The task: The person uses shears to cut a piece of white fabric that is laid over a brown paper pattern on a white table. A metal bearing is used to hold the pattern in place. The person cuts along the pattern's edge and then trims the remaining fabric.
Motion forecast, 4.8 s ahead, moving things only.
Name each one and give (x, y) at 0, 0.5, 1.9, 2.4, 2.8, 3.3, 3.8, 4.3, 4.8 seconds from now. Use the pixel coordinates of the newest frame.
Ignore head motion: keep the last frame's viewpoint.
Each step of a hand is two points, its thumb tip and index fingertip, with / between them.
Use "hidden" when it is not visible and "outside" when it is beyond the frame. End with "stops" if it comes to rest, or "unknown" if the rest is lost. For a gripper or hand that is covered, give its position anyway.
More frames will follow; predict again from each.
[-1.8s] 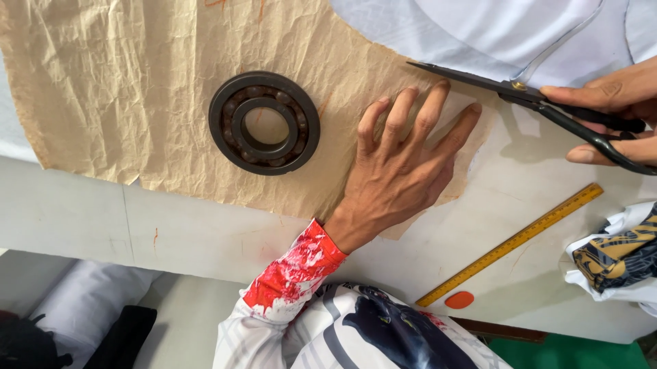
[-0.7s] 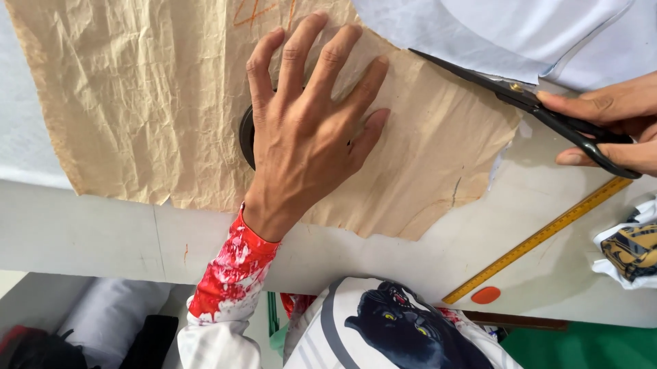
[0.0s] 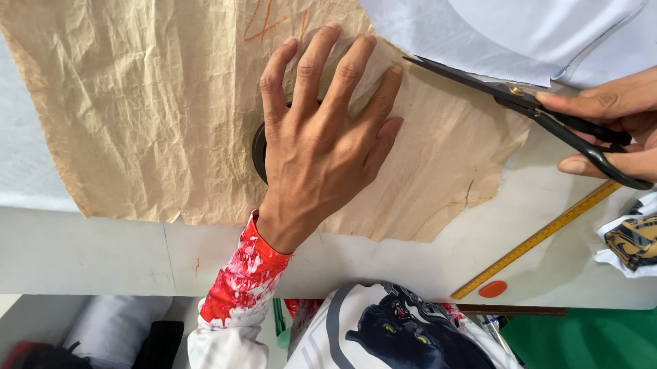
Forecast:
black tailor's shears: (521, 100) (502, 107) (456, 120) (439, 122) (432, 123) (419, 118) (406, 120) (392, 113) (382, 95)
left hand: (394, 102)/(389, 76) (384, 99)/(386, 73) (306, 30)/(330, 31) (303, 29)/(329, 15) (312, 33)/(335, 10) (315, 27)/(338, 5) (319, 25)/(340, 2) (323, 27)/(344, 2) (326, 28)/(346, 7)
right hand: (561, 167)/(538, 90) (534, 174)/(524, 101) (465, 191)/(475, 121) (444, 196)/(467, 129) (431, 196)/(455, 133) (411, 191)/(440, 129) (388, 190)/(426, 128) (370, 185)/(413, 123) (357, 175)/(403, 106)

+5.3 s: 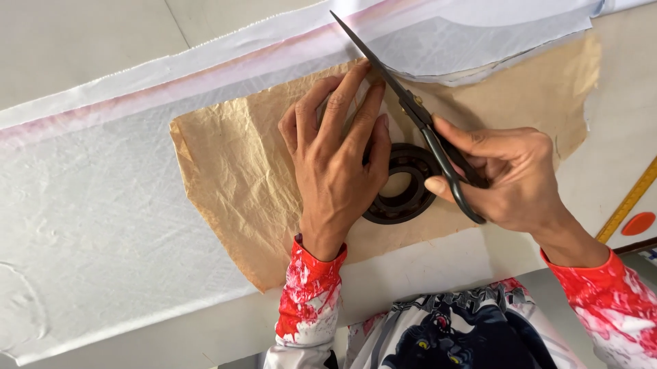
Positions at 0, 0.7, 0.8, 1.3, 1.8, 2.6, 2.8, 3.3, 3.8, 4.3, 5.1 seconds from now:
black tailor's shears: (417, 113) (422, 74) (482, 62) outside (549, 66) (471, 17) (470, 17) (452, 18) (443, 19) (416, 21) (382, 16)
curved white fabric offcut: (488, 31) (488, 31) (488, 31) outside outside stops
left hand: (375, 112)/(382, 87) (381, 120)/(390, 96) (388, 122)/(390, 97) outside (318, 166)/(300, 151) (307, 173)/(291, 150) (306, 172)/(291, 149) (306, 172)/(292, 147) (304, 172)/(289, 148) (303, 169)/(288, 150) (280, 174)/(275, 166)
right hand: (428, 186)/(438, 120) (428, 155)/(439, 82) (474, 153)/(501, 79) outside (605, 101)/(568, 58) (558, 55)/outside (553, 50)/outside (536, 54)/outside (526, 55)/(460, 2) (497, 62)/(435, 5) (466, 53)/(402, 0)

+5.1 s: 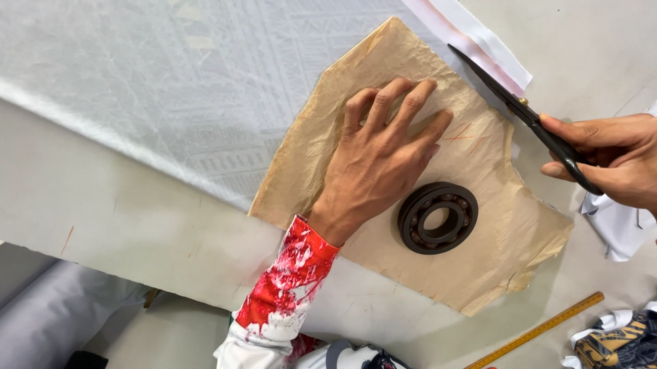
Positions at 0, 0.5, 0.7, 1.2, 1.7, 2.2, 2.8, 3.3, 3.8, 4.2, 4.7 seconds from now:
black tailor's shears: (524, 112) (511, 100) (507, 91) (493, 77) (480, 57) (466, 40) (438, 11) outside outside outside outside
left hand: (429, 126)/(442, 117) (426, 123)/(436, 117) (427, 124)/(436, 118) (415, 123)/(434, 116) (409, 122)/(427, 115) (403, 123)/(425, 113) (408, 121)/(421, 115) (404, 126)/(419, 119) (401, 130)/(414, 123) (403, 128)/(414, 126) (406, 132)/(417, 127)
right hand: (548, 173)/(544, 115) (531, 159)/(534, 100) (527, 152)/(530, 90) (515, 141)/(516, 76) (503, 122)/(502, 56) (486, 108)/(489, 37) (465, 84)/(466, 15) (448, 68)/outside (432, 49)/outside (416, 34)/outside (393, 12)/outside

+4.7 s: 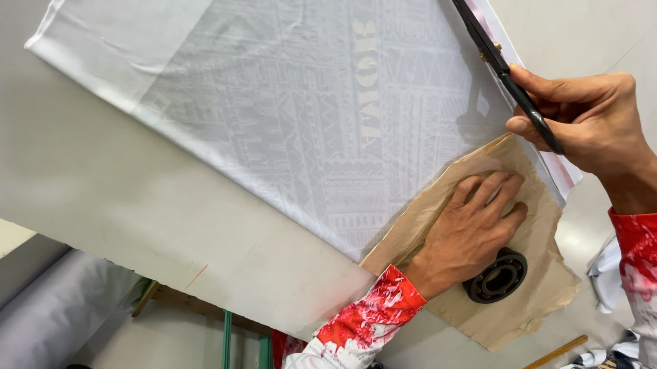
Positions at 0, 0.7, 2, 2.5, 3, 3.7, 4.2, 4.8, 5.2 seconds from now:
black tailor's shears: (495, 58) (484, 35) outside outside (558, 275) (190, 278) (58, 189) (78, 181) (89, 182)
left hand: (500, 213)/(511, 212) (499, 218)/(512, 211) (495, 226)/(511, 217) (495, 228)/(516, 217) (532, 302)/(558, 323) (130, 57)/outside (84, 94)/outside (105, 106)/outside (92, 97)/outside
right hand: (509, 126)/(514, 71) (508, 105)/(504, 49) (481, 47)/outside (471, 26)/outside (588, 323)/(563, 306) (168, 356)/(197, 291) outside/(68, 208) outside/(80, 202) outside/(85, 202)

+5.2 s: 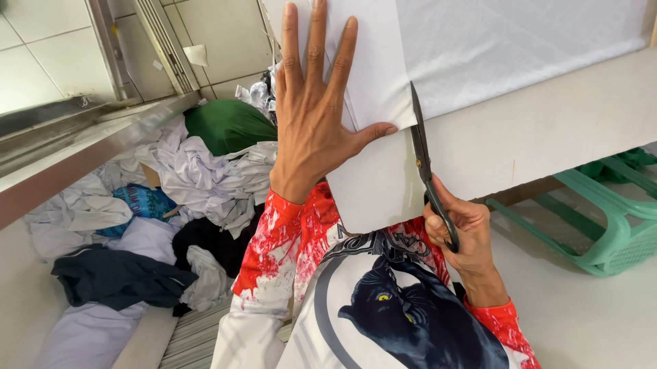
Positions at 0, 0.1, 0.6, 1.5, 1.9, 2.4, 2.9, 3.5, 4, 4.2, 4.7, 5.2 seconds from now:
black tailor's shears: (424, 169) (423, 170) (421, 152) (413, 104) (414, 81) (409, 53) (405, 21) outside outside outside outside (570, 113)
wide white fabric end strip: (374, 56) (374, 56) (374, 56) (374, 56) (374, 56) (374, 56) (374, 56) (374, 56) (374, 56) (374, 56) (374, 56) outside
left hand: (409, 126)/(352, 25) (409, 127)/(352, 24) (411, 128)/(353, 20) (402, 132)/(348, 15) (399, 130)/(349, 16) (399, 126)/(349, 14) (394, 128)/(347, 14) (394, 130)/(347, 14) (393, 129)/(345, 13) (393, 132)/(346, 13) (395, 100)/(346, 7) outside
right hand: (428, 220)/(433, 179) (429, 221)/(434, 180) (424, 205)/(430, 162) (419, 163)/(423, 116) (419, 141)/(419, 95) (415, 115)/(418, 69) (412, 85)/(414, 39) (405, 47)/(404, 6) (397, 6)/outside outside outside (551, 171)/(561, 122)

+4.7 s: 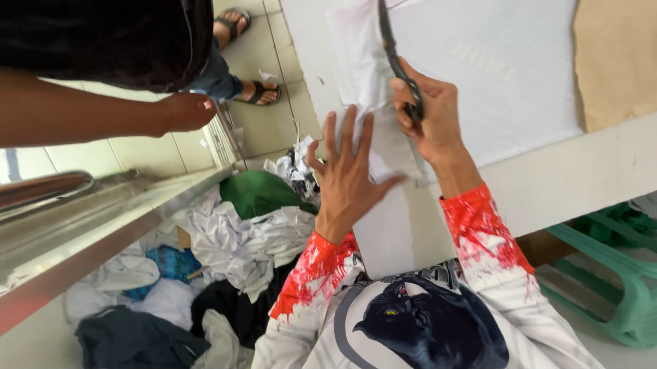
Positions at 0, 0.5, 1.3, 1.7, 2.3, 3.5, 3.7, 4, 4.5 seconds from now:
black tailor's shears: (391, 51) (534, 178) outside outside outside outside stops
curved white fabric offcut: hidden hidden outside outside (431, 306) hidden hidden hidden hidden
wide white fabric end strip: (368, 82) outside outside outside (459, 329) hidden hidden hidden hidden
thin pink-striped fabric strip: hidden outside hidden hidden (469, 224) hidden hidden hidden hidden
left hand: (406, 169)/(370, 112) outside outside outside (450, 331)/(420, 306) (643, 107)/(649, 94) (634, 106)/(640, 94) (638, 106)/(642, 94) (628, 74)/(600, 72)
right hand: (391, 84)/(394, 55) (530, 220)/(531, 184) outside outside outside outside outside outside outside

